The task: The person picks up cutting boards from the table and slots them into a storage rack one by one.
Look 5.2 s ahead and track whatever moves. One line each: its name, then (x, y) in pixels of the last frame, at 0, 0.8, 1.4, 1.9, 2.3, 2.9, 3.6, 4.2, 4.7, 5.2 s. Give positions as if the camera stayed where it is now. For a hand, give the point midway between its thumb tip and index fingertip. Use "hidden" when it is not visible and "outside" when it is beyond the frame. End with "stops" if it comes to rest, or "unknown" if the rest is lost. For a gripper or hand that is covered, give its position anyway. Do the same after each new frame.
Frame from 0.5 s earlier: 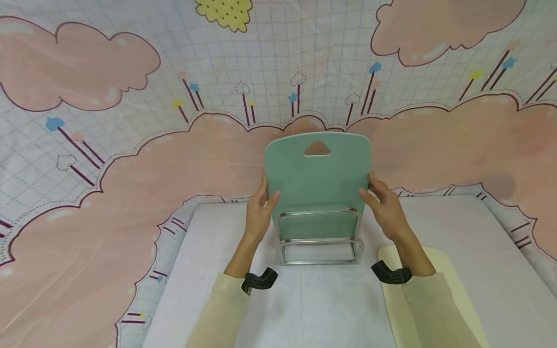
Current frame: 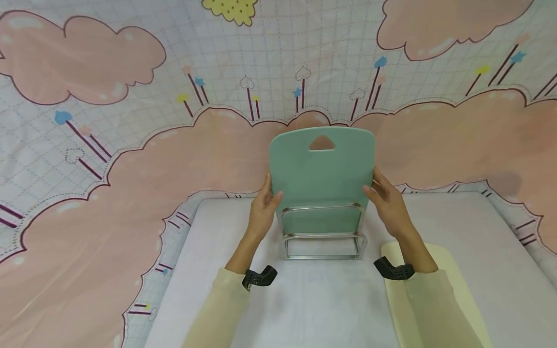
left hand: (269, 182) (268, 216) (316, 247) (341, 256) (349, 259) (362, 272) (370, 274) (375, 275) (380, 275) (380, 268)
right hand: (363, 177) (391, 205) (426, 255) (451, 275) (460, 278) (462, 279) (460, 274) (460, 273) (462, 270) (462, 265)

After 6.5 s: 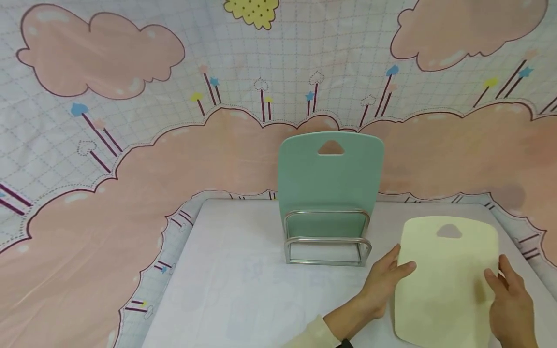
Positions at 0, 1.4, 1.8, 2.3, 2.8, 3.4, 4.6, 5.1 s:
cream cutting board: (446, 281) (450, 248) (451, 239) (440, 230) (423, 225) (403, 219) (360, 217) (339, 219)
left hand: (401, 253) (403, 226) (399, 220) (388, 213) (371, 209) (353, 205) (314, 205) (296, 209)
right hand: (486, 267) (495, 246) (493, 238) (481, 231) (463, 228) (443, 220) (397, 218) (375, 217)

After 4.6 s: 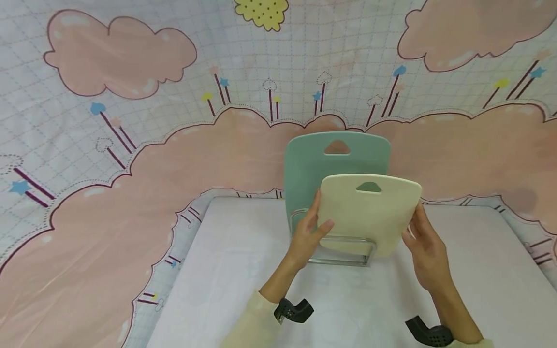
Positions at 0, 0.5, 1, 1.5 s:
cream cutting board: (366, 216) (345, 217) (338, 221) hidden
left hand: (320, 203) (302, 207) (296, 212) unknown
right hand: (403, 217) (381, 217) (372, 218) unknown

